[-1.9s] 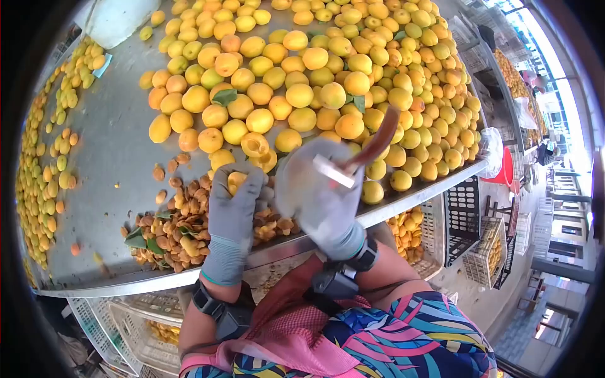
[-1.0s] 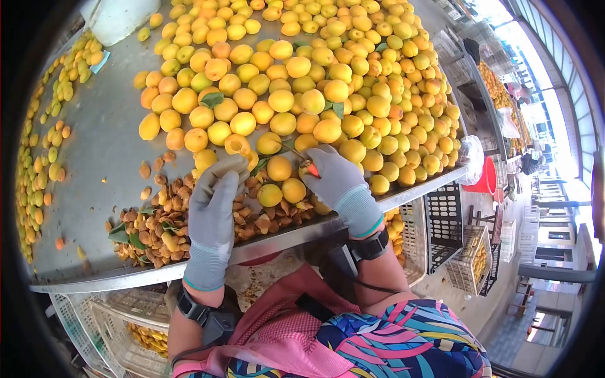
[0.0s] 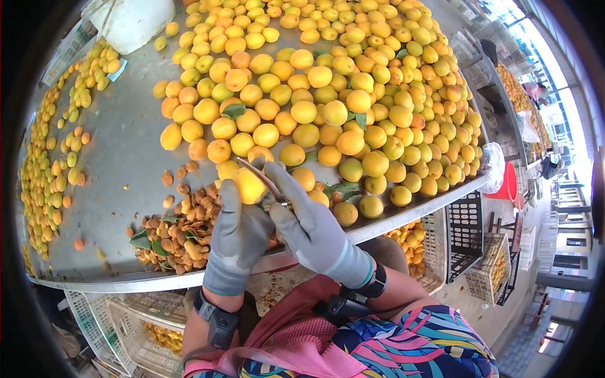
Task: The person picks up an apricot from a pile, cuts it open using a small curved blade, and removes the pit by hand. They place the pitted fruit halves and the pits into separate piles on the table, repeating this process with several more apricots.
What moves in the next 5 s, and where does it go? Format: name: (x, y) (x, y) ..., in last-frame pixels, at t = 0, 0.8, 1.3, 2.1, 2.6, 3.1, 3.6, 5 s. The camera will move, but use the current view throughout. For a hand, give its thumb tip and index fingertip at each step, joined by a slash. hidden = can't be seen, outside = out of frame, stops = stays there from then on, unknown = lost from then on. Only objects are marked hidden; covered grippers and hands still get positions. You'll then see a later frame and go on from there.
curved knife with red handle: (280, 197) (280, 185) (274, 182) (253, 169) (260, 185) (270, 188) (265, 196) (266, 197)
yellow apricot: (249, 185) (244, 184) (249, 184) (235, 177) (228, 172) (236, 176) (232, 175) (240, 183)
left hand: (218, 182)/(260, 160) (218, 181)/(257, 160) (229, 191)/(260, 169) (218, 183)/(241, 166) (202, 170)/(243, 153) (208, 177)/(250, 157) (208, 176)/(244, 154) (237, 188)/(244, 158)
right hand: (275, 213)/(277, 169) (272, 193)/(273, 158) (261, 194)/(269, 148) (252, 176)/(246, 147) (252, 196)/(259, 146) (260, 203)/(266, 150) (261, 210)/(262, 158) (261, 212)/(265, 151)

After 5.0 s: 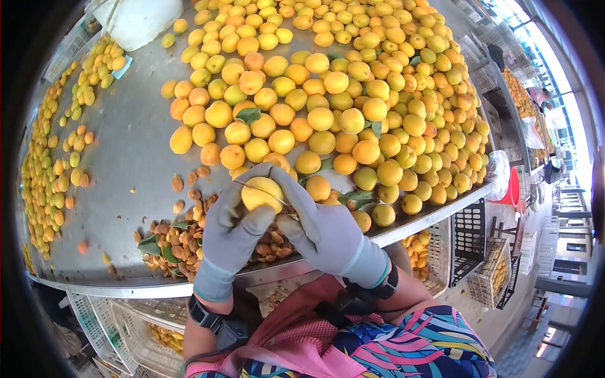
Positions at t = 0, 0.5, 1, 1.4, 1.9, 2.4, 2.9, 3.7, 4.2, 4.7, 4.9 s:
curved knife with red handle: (288, 210) (286, 206) (285, 205) (284, 205) (277, 206) (274, 208) (272, 209) (281, 213) (284, 221) (312, 190) (325, 180)
yellow apricot: (262, 196) (258, 193) (256, 193) (252, 190) (246, 194) (243, 193) (246, 197) (253, 203) (258, 207) (287, 242) (269, 215)
apricot half: hidden hidden hidden hidden hidden hidden hidden hidden hidden (295, 178) (305, 165)
left hand: (262, 203)/(264, 169) (260, 202)/(254, 172) (270, 205)/(254, 171) (252, 200)/(251, 176) (259, 208)/(243, 167) (260, 202)/(241, 167) (269, 202)/(250, 187) (273, 209)/(256, 187) (276, 210)/(265, 194) (305, 243)/(303, 205) (288, 228)/(281, 192)
right hand: (283, 225)/(288, 163) (277, 223)/(281, 165) (278, 224)/(281, 168) (274, 220)/(277, 165) (271, 225)/(269, 167) (265, 225)/(269, 166) (266, 230)/(267, 172) (274, 234)/(269, 178) (278, 237)/(276, 180) (296, 203)/(300, 160) (309, 191)/(314, 152)

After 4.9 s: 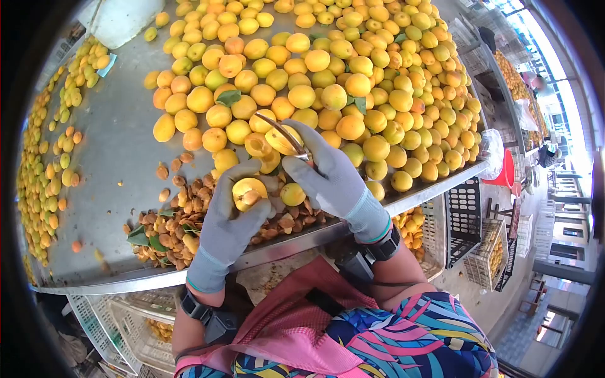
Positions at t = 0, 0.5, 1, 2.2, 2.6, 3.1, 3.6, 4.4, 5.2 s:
curved knife with red handle: (304, 155) (383, 148) (347, 164) (329, 118) (258, 168) (342, 110) (272, 168) (312, 137) (301, 154)
yellow apricot: (249, 194) (278, 191) (270, 194) (266, 197) (269, 199) (275, 200) (247, 192) (213, 183) hidden
left hand: (269, 206)/(260, 170) (297, 201)/(292, 172) (302, 198)/(288, 177) (293, 198)/(277, 182) (293, 215)/(290, 191) (299, 232)/(296, 178) (274, 212)/(249, 161) (215, 181)/(214, 163) (222, 169)/(224, 153)
right hand: (287, 166)/(293, 128) (358, 130)/(351, 108) (293, 179)/(301, 151) (314, 117)/(292, 142) (236, 191)/(234, 176) (354, 95)/(323, 120) (254, 178)/(249, 168) (297, 150)/(298, 142) (293, 173)/(299, 141)

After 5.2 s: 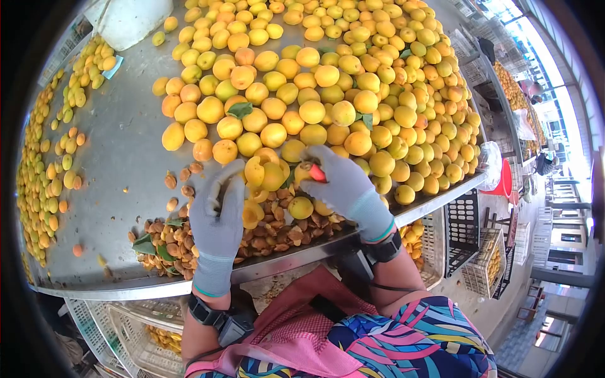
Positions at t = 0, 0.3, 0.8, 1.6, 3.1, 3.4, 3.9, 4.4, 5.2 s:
curved knife with red handle: (312, 169) (303, 179) (302, 189) (292, 205) (283, 204) (280, 202) (281, 203) (279, 206) (285, 205)
orange-yellow apricot: (303, 176) (279, 188) (266, 178) (268, 191) (255, 193) (257, 190) (261, 190) (256, 190) (260, 194)
left hand: (237, 183)/(237, 166) (276, 199)/(268, 167) (244, 187)/(260, 158) (261, 198)/(268, 172) (266, 206)/(249, 171) (247, 196)/(252, 167) (257, 196)/(256, 170) (266, 200)/(250, 169) (270, 203)/(258, 175)
right hand: (304, 188)/(310, 156) (284, 209)/(285, 147) (298, 204)/(299, 163) (284, 220)/(294, 164) (273, 222)/(273, 163) (271, 218)/(274, 162) (273, 218)/(277, 164) (266, 221)/(275, 162) (279, 222)/(276, 174)

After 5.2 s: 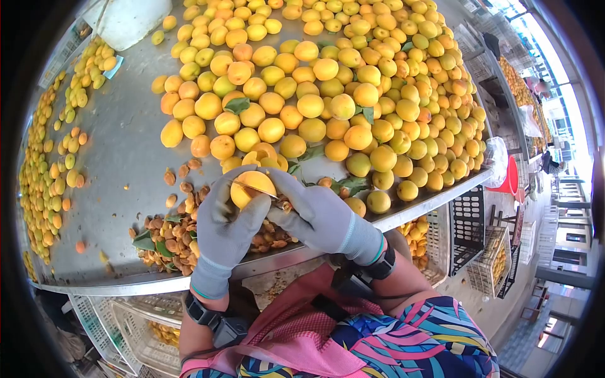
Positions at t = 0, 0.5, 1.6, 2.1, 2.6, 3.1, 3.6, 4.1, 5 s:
curved knife with red handle: (280, 200) (283, 191) (394, 159) (319, 163) (346, 125) (341, 151) (373, 124) (302, 123) (267, 165)
orange-yellow apricot: (252, 190) (256, 185) (297, 203) (292, 212) (288, 221) (296, 216) (300, 218) (256, 191) (240, 180)
apricot half: hidden (264, 178) (294, 123) (294, 123) (294, 123) (294, 123) (294, 123) (289, 123) (271, 172)
left hand: (264, 198)/(252, 170) (269, 202)/(251, 164) (318, 210)/(305, 187) (312, 210)/(304, 190) (305, 234)/(307, 207) (320, 226)/(318, 197) (311, 226)/(316, 212) (274, 191)/(267, 173) (261, 194)/(259, 174)
right hand: (273, 218)/(272, 169) (275, 206)/(278, 165) (361, 149)/(359, 132) (285, 167)/(286, 161) (351, 121)/(318, 153) (322, 155)/(306, 160) (378, 121)/(351, 159) (293, 131)/(299, 108) (262, 184)/(272, 150)

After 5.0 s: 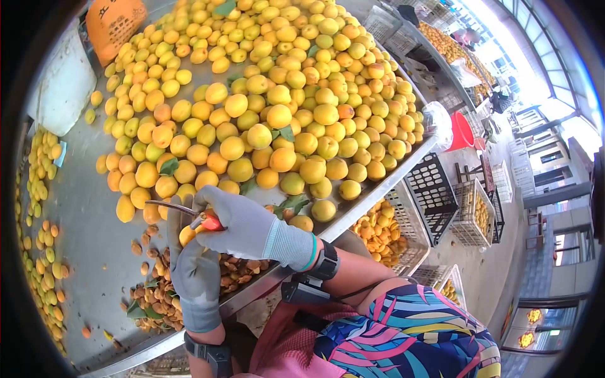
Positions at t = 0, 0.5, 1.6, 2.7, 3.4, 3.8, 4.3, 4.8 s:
curved knife with red handle: (202, 217) (333, 202) (244, 208) (210, 231) (216, 232) (218, 235) stops
golden apricot: (251, 237) (251, 237) (232, 217) (198, 219) (198, 226) (204, 233) (201, 234) (197, 233)
apricot half: (206, 223) (324, 214) hidden hidden hidden hidden hidden hidden
left hand: (211, 241)/(202, 224) (228, 259)/(226, 197) (208, 231)/(225, 213) (188, 237)/(183, 205) (201, 241)/(186, 209) (205, 249)/(190, 214) (205, 248)/(180, 216) (205, 247)/(179, 213)
right hand: (204, 235)/(203, 203) (328, 222)/(321, 192) (239, 239)/(224, 203) (207, 249)/(203, 195) (214, 250)/(200, 199) (219, 255)/(204, 206) stops

